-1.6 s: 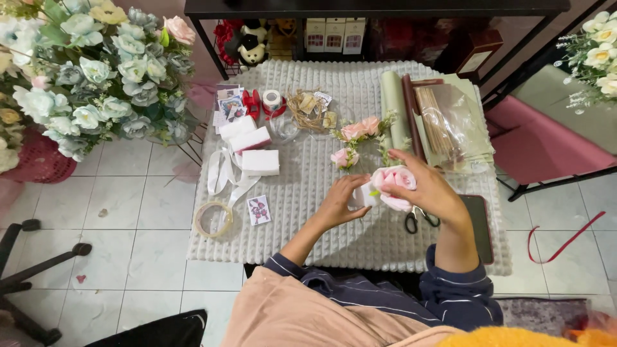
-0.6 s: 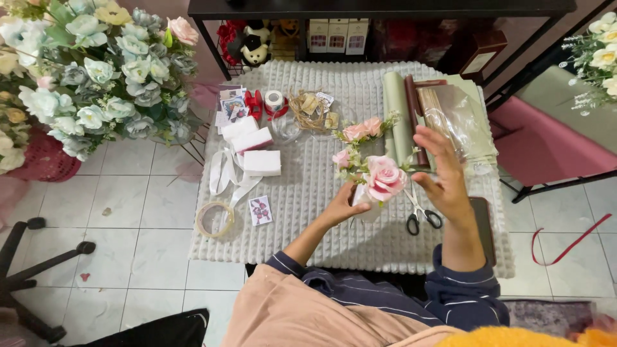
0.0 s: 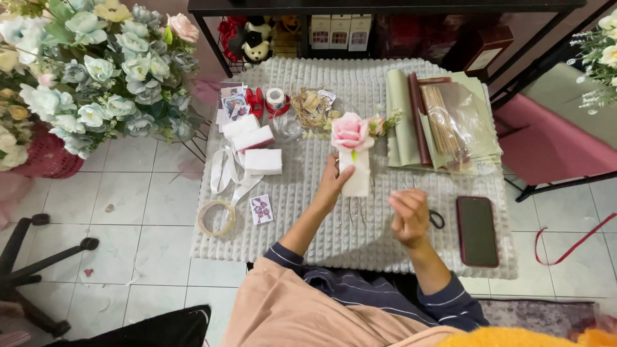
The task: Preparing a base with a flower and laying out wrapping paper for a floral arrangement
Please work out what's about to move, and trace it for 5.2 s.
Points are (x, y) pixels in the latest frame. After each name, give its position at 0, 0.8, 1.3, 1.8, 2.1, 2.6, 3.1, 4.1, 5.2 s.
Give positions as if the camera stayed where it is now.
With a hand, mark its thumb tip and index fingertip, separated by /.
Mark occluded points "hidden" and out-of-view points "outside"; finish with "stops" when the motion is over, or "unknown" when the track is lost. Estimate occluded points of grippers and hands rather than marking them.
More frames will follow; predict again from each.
white foam block with pink rose: (354, 164) (346, 161) (347, 159) (350, 159) (351, 159) (351, 160) (347, 166) (347, 167) (337, 166)
left hand: (350, 165)/(344, 155) (335, 146)/(343, 148) (334, 144)/(340, 145) (341, 144)/(346, 144) (343, 145)/(348, 145) (341, 146)/(337, 138) (326, 141)/(339, 142) (324, 143)/(342, 147) (313, 146)/(332, 150)
right hand: (392, 203)/(387, 199) (377, 197)/(363, 194) (380, 188)/(367, 193) (375, 191)/(369, 203) (376, 187)/(371, 200) (379, 197)/(368, 199) (368, 199)/(361, 211) (369, 199)/(358, 209) (377, 196)/(371, 187)

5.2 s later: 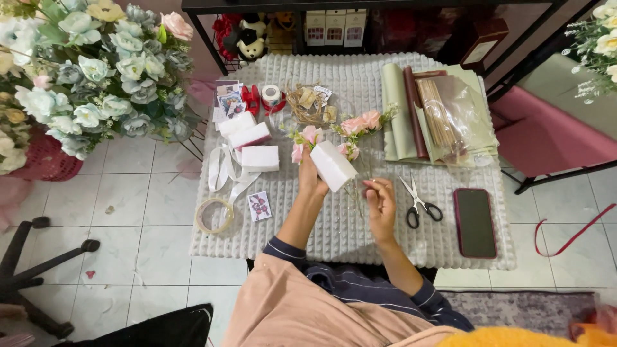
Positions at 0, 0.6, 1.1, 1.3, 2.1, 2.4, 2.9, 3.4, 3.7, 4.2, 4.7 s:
white foam block with pink rose: (331, 163) (331, 164) (334, 166) (337, 167) (338, 168) (340, 169) (339, 170) (343, 170) (346, 174) stops
left hand: (306, 144)/(325, 147) (302, 147)/(320, 149) (309, 147)/(327, 148) (314, 146)/(332, 148) (316, 147)/(335, 151) (318, 150)/(336, 151) (314, 149)/(330, 152) (317, 151)/(332, 154) (324, 156)/(336, 157) (324, 146)/(344, 150) (328, 151)/(333, 149)
right hand: (370, 192)/(364, 183) (363, 186)/(358, 179) (363, 196)/(356, 210) (362, 197)/(356, 212) (355, 213)/(347, 208) (366, 206)/(357, 209) (366, 198)/(357, 199) (370, 197)/(363, 197) (368, 194)/(367, 201) (364, 196)/(371, 178) (364, 196)/(364, 181)

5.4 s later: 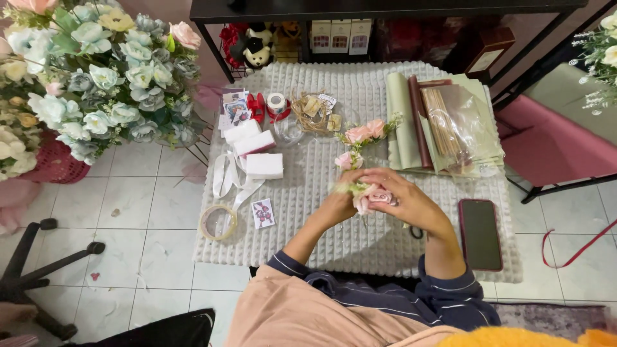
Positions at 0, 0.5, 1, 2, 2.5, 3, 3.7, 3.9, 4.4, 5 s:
white foam block with pink rose: (362, 196) (317, 165) (313, 174) (341, 195) (313, 174) stops
small pale green paper squares: hidden hidden hidden hidden hidden hidden hidden hidden (440, 120) (411, 146)
left hand: (371, 205)/(368, 173) (333, 184)/(312, 159) (327, 191)/(307, 169) (349, 205)/(347, 188) (322, 171)/(301, 154) (380, 210)/(371, 209) (385, 233)/(394, 232) (382, 230)/(393, 222) (381, 194)/(387, 193) (401, 154)/(390, 143)
right hand: (369, 209)/(365, 181) (379, 171)/(388, 155) (358, 203)/(351, 198) (599, 248)/(602, 243) (428, 193)/(429, 169) (367, 218)/(358, 207) (373, 240)/(368, 231) (380, 240)/(382, 238) (442, 142)/(444, 139) (418, 180)/(417, 160)

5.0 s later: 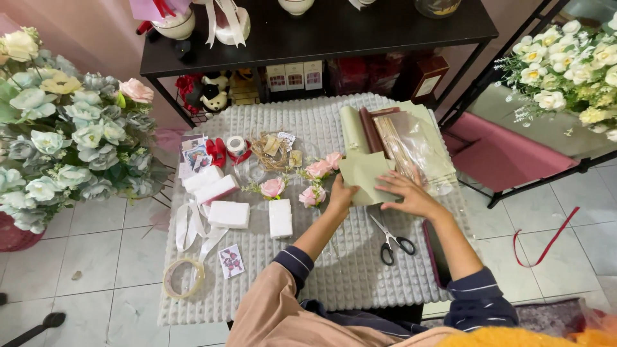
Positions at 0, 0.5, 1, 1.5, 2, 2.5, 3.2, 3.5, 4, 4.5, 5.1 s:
plastic bag of wooden skewers: (408, 147) (408, 153) (429, 141) (425, 136) (458, 130) (429, 116) (415, 161) (423, 170) (423, 170) (423, 170) (414, 162)
maroon wrapping paper sheets: (374, 133) (374, 133) (374, 133) (374, 133) (394, 153) (389, 151) (341, 143) (364, 182) (367, 199) (359, 200) (359, 193)
small pale green paper squares: (368, 176) (358, 165) (366, 161) (410, 148) (425, 164) stops
left hand: (361, 184)/(350, 173) (341, 178)/(328, 162) (351, 173)/(337, 157) (394, 142)/(388, 133) (376, 173)/(377, 156) (370, 170)/(371, 151) (322, 185)/(318, 164) (339, 217)/(335, 196) (332, 211)/(330, 203) (316, 204)/(318, 201) (347, 215)/(344, 201)
right hand: (379, 208)/(375, 189) (410, 163)/(417, 154) (432, 151)/(436, 141) (436, 146)/(444, 135) (468, 148)/(472, 138) (442, 134)/(452, 124) (414, 173)/(432, 158) (374, 198)/(374, 190) (342, 234)/(347, 222) (370, 206)/(380, 212) (415, 165)/(454, 152)

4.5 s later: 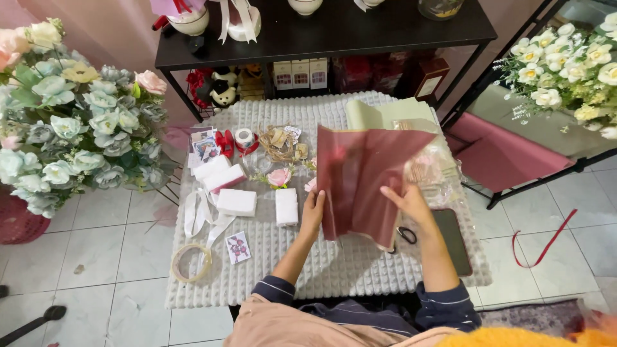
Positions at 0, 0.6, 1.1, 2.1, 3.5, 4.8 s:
plastic bag of wooden skewers: (426, 159) (417, 151) (386, 168) (328, 191) (302, 148) (396, 143)
maroon wrapping paper sheets: (364, 183) (363, 177) (352, 173) (358, 172) (324, 118) (410, 134)
large pale green wrapping sheet: (386, 116) (386, 116) (386, 116) (386, 116) (417, 144) (613, 115)
left hand: (322, 190)/(323, 188) (351, 203)/(348, 189) (344, 186)/(345, 180) (325, 200)/(322, 185) (293, 157)/(300, 152) (382, 148)/(376, 139)
right hand: (374, 191)/(384, 198) (418, 154)/(455, 143) (389, 174)/(393, 175) (421, 174)/(444, 154) (393, 184)/(393, 171) outside

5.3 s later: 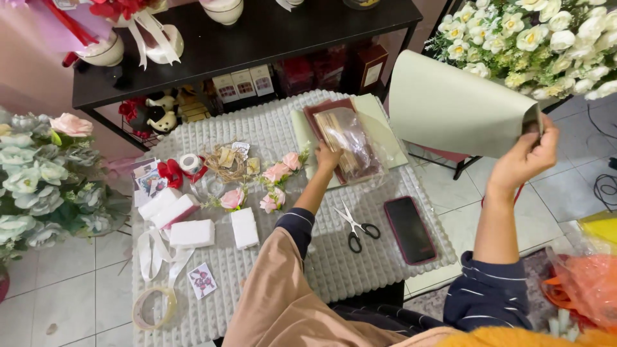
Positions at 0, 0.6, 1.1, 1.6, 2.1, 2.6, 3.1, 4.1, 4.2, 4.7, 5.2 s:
plastic bag of wooden skewers: (347, 141) (335, 147) (335, 147) (335, 147) (335, 147) (335, 147) (335, 147) (335, 147) (335, 147) (335, 147) hidden
maroon wrapping paper sheets: (337, 130) (272, 141) (272, 141) (272, 141) (272, 141) (272, 141) (272, 141) (272, 141) (272, 141) (272, 141) hidden
large pale green wrapping sheet: (461, 106) (311, 188) (345, 141) (285, 155) (302, 203) (314, 181) (309, 205) (311, 200) (309, 197) (310, 192) (311, 183)
left hand: (342, 148)/(320, 140) (216, 173)/(240, 165) (262, 210)/(249, 173) (247, 185)/(236, 162) (246, 190)/(235, 173) (232, 153)/(222, 129) (252, 166)/(246, 163) (248, 159)/(247, 159) stops
right hand: (536, 134)/(536, 117) (352, 215)/(343, 219) (384, 190)/(379, 186) (377, 145)/(344, 142) (356, 211)/(358, 207) (376, 210)/(372, 184) (353, 217)/(359, 203) (326, 132)/(335, 133) (324, 123)/(335, 130) (329, 120)/(336, 113) (338, 114)/(345, 110)

